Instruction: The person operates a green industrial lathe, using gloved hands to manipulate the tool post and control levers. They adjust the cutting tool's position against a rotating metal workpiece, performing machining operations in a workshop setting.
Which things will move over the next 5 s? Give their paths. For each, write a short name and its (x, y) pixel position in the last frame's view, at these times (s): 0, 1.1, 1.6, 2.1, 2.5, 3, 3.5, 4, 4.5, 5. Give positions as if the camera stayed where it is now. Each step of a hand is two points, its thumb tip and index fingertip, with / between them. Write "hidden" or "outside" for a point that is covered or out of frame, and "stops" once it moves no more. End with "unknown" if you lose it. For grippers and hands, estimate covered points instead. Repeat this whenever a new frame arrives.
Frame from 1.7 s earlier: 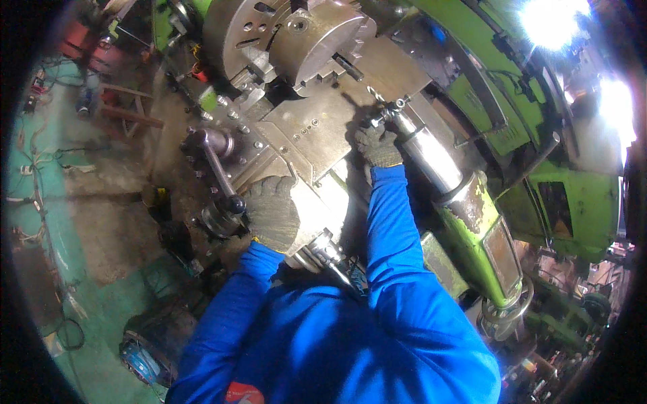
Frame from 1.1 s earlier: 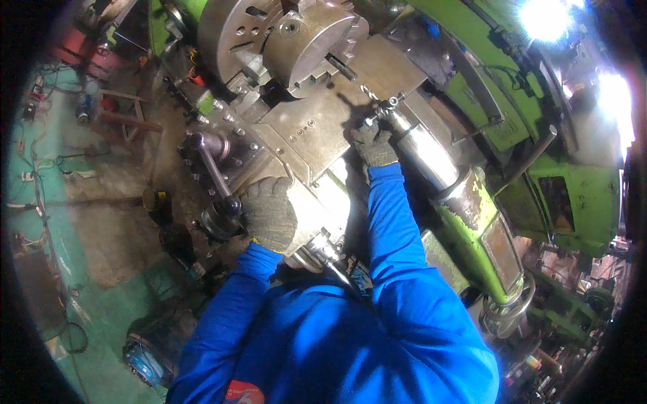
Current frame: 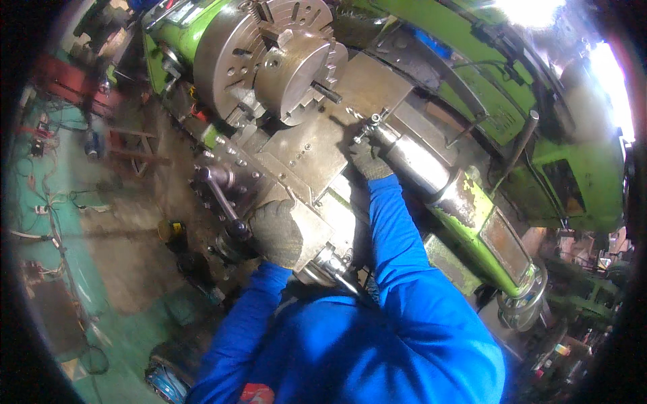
left hand: (291, 216)/(291, 203) (289, 219)/(290, 206) (285, 215)/(285, 201) (346, 135)/(351, 135) (372, 105)/(375, 110) (362, 109)/(369, 118) (364, 111)/(372, 122) (367, 117)/(373, 123) (373, 120)/(375, 121) (377, 130)/(374, 121)
right hand: (345, 151)/(347, 141) (339, 156)/(335, 146) (375, 172)/(366, 179) (481, 169)/(489, 172) (481, 171)/(492, 176) stops

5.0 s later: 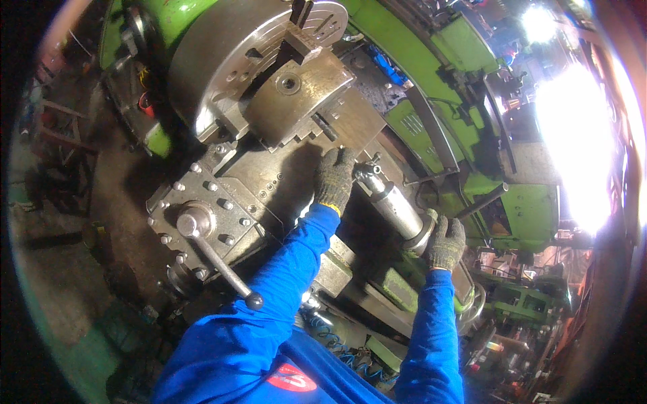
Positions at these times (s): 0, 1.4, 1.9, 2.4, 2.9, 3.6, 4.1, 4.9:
left hand: (351, 165)/(350, 156) (348, 150)/(351, 155) (344, 146)/(347, 153) (344, 145)/(346, 152) (344, 145)/(346, 152) (349, 150)/(352, 157) (342, 144)/(344, 144) (341, 152)/(347, 151)

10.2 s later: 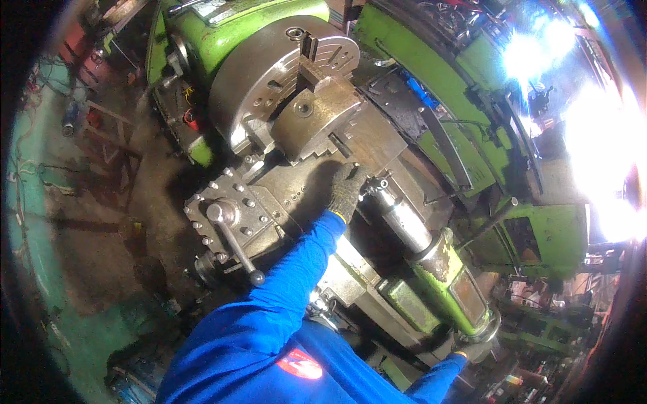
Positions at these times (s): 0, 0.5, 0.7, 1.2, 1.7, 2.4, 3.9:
left hand: (363, 168)/(365, 170) (366, 170)/(362, 164) (366, 167)/(362, 165) (363, 245)/(359, 241) (343, 279)/(342, 272) stops
right hand: (494, 339)/(488, 329) (495, 329)/(493, 324) (492, 325)/(495, 325) (449, 227)/(457, 222) (444, 220)/(451, 222) stops

